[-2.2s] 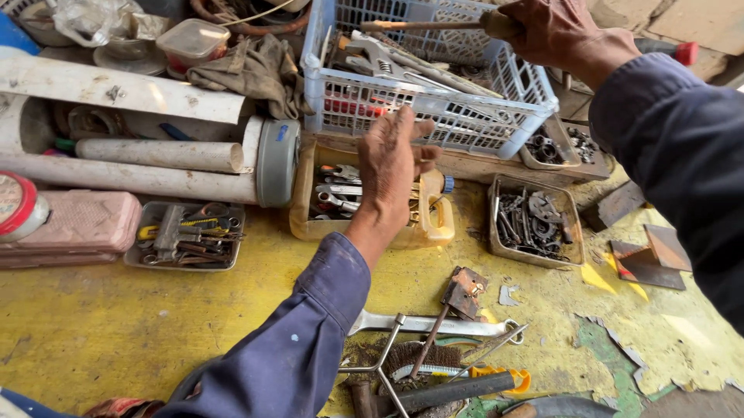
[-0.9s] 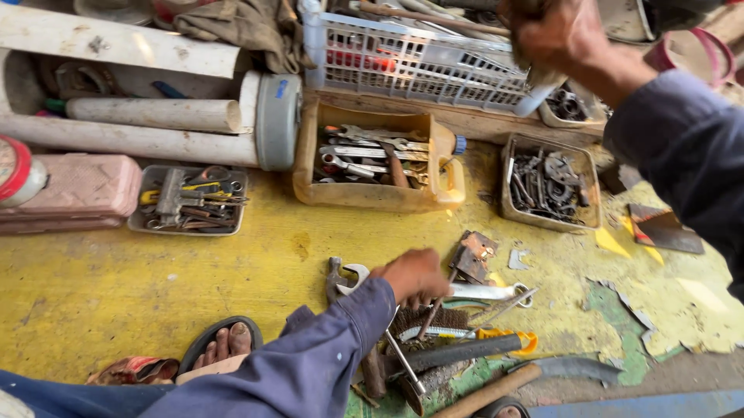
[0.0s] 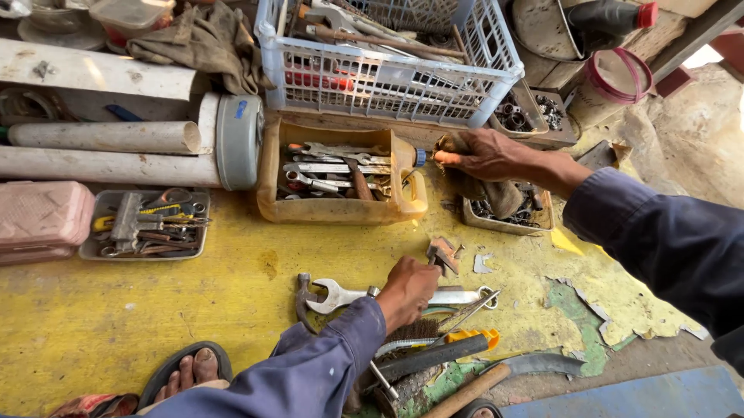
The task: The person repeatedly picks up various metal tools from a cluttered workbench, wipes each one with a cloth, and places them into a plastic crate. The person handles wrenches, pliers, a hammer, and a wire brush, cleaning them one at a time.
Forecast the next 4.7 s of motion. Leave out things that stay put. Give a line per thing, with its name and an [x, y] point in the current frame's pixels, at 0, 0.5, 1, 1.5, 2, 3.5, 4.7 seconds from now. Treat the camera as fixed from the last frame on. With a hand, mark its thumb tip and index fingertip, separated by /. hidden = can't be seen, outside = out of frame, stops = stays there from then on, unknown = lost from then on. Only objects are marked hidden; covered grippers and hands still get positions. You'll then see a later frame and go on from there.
olive-brown wiping cloth: [482, 180] [485, 105] [437, 111] [442, 150] [418, 170] [391, 176] [445, 103]
rusty metal plate clamp with rod handle: [439, 260] [457, 118] [407, 57] [406, 82] [365, 123] [298, 106] [407, 94]
left hand: [432, 263]/[433, 274] [465, 179]/[453, 186] [419, 144]/[408, 143] [440, 128]/[415, 155] [320, 56]/[357, 69] [211, 56]/[296, 74] [376, 18]/outside
right hand: [444, 153]/[459, 157] [484, 67]/[464, 90] [460, 58]/[430, 86] [429, 97]/[421, 117] [401, 113]/[389, 139] [366, 165]/[370, 176] [422, 87]/[393, 76]

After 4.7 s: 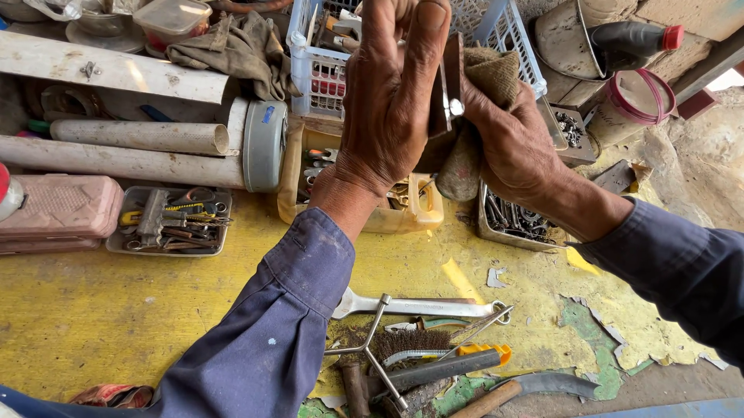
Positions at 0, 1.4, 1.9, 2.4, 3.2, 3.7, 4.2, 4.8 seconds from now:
olive-brown wiping cloth: [477, 110] [473, 82] [472, 83] [420, 188] [453, 175] [465, 141] [499, 33] [449, 43]
rusty metal plate clamp with rod handle: [448, 99] [398, 112] [380, 113] [352, 119] [317, 114] [339, 87] [391, 19] [387, 51]
left hand: [427, 29]/[423, 12] [341, 24]/[391, 53] [312, 37]/[377, 42] [269, 89]/[327, 83] [223, 96]/[290, 85] [254, 69]/[326, 61] [292, 66]/[348, 77] [319, 83]/[373, 101]
right hand: [457, 94]/[428, 84] [444, 99]/[432, 63] [463, 62]/[446, 70] [388, 170]/[398, 177] [420, 167]/[427, 175] [451, 116]/[444, 110] [477, 21]/[478, 18] [443, 47]/[452, 45]

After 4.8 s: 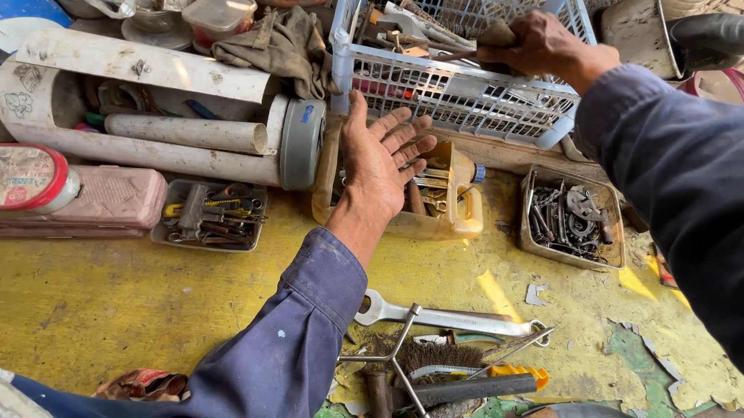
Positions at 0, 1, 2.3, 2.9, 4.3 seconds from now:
olive-brown wiping cloth: [498, 44] [562, 162] [463, 221] [450, 205] [516, 127]
Y-shaped socket wrench: [391, 358] [402, 362] [421, 171] [424, 176] [458, 118]
left hand: [353, 93]/[410, 111] [436, 319]/[421, 294] [423, 159]/[413, 173] [420, 135]/[434, 148] [442, 123]/[440, 132]
right hand: [490, 48]/[500, 46] [569, 122]/[549, 154] [451, 230]/[469, 241] [445, 187]/[431, 200] [497, 133]/[497, 135]

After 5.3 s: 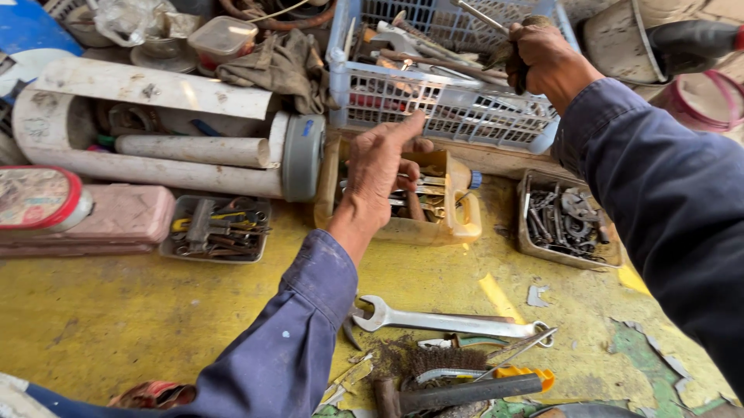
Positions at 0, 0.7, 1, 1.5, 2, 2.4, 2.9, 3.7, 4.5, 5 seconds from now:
olive-brown wiping cloth: [517, 52] [509, 65] [512, 81] [487, 148] [458, 240] [450, 255] [453, 203] [472, 183] [526, 74] [573, 76]
Y-shaped socket wrench: [494, 23] [493, 42] [493, 51] [492, 69] stops
large silver combination wrench: [451, 323] [451, 323] [451, 323] [451, 323] [454, 326] [464, 298] [436, 206] [499, 227] [507, 178] [488, 199]
left hand: [419, 118]/[421, 134] [481, 180]/[474, 194] [489, 200]/[479, 212] [433, 298]/[427, 290] [402, 320]/[400, 312] [414, 288]/[418, 270] [427, 223]/[428, 193] [448, 169]/[454, 130] [519, 167]/[513, 207] [481, 152]/[495, 211]
right hand: [515, 19]/[515, 41] [519, 26]/[511, 48] [522, 40]/[506, 72] [493, 119]/[483, 152] [453, 212]/[448, 238] [446, 248]/[453, 268] [438, 229]/[467, 221] [442, 201]/[456, 189] outside/[540, 50] [653, 28]/[583, 55]

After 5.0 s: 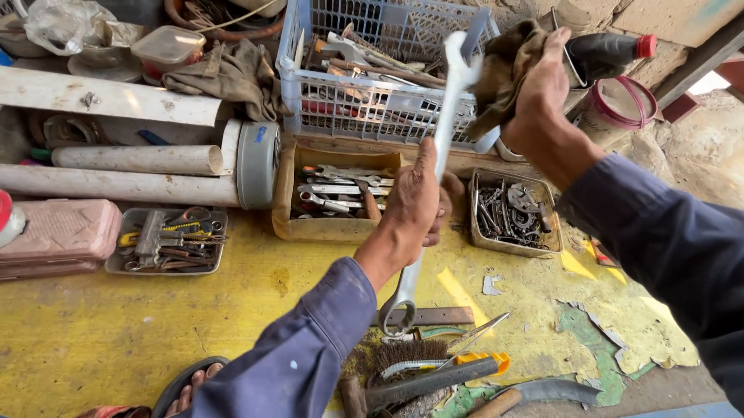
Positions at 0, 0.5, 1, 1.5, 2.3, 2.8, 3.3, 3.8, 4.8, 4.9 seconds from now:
olive-brown wiping cloth: [506, 72] [456, 85] [488, 84] [467, 80] [472, 71] [385, 108] [363, 188] [366, 220] [482, 4] outside
large silver combination wrench: [432, 180] [440, 189] [425, 185] [452, 200] [411, 181] [399, 174] [302, 109] [303, 126] outside outside
left hand: [428, 141]/[444, 196] [470, 170]/[459, 174] [452, 162]/[451, 177] [458, 154]/[465, 205] [431, 137]/[428, 174] [391, 112]/[403, 145] [269, 77]/[302, 84] [263, 43]/[289, 93] [391, 70]/[416, 111] [390, 78]/[414, 118]
right hand: [566, 29]/[512, 53] [514, 22]/[464, 58] [531, 26]/[481, 51] [512, 9]/[476, 54] [511, 9]/[474, 23] [403, 72]/[393, 97] [345, 187]/[348, 189] [363, 189]/[364, 220] [468, 21]/[481, 3] [460, 24]/[475, 5]

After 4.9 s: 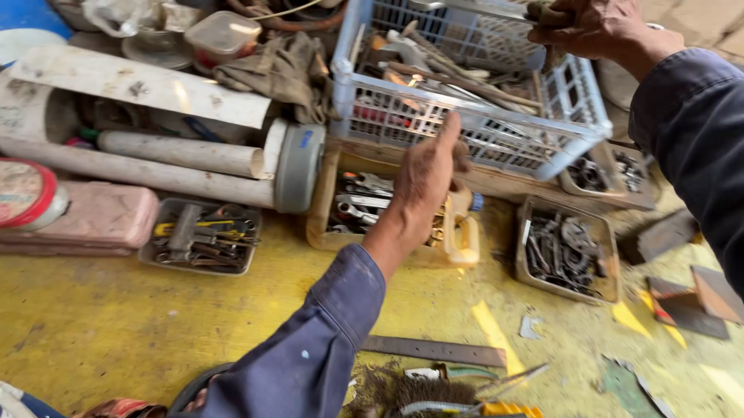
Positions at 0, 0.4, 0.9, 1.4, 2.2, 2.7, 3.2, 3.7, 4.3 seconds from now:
olive-brown wiping cloth: [549, 16] [518, 41] [564, 106] [477, 284] [476, 291] [481, 247] [472, 146] [511, 137] [499, 126]
large silver combination wrench: [488, 9] [482, 80] stops
claw hammer with dark handle: [413, 347] [413, 347] [426, 342] [428, 311] [429, 270] [477, 226] [479, 240] [478, 257] [470, 224]
left hand: [451, 115]/[470, 157] [442, 157]/[438, 194] [403, 330]/[400, 314] [415, 329]/[412, 315] [408, 268]/[408, 248] [454, 179]/[446, 195] [468, 195]/[468, 201] [479, 186]/[510, 214] [515, 243]/[479, 254]
right hand: [531, 44]/[552, 23] [499, 58]/[515, 46] [560, 80]/[567, 111] [438, 315]/[429, 285] [465, 296]/[493, 291] [485, 203]/[471, 224] [491, 115]/[460, 158] [516, 106]/[479, 133] [489, 107]/[466, 128]

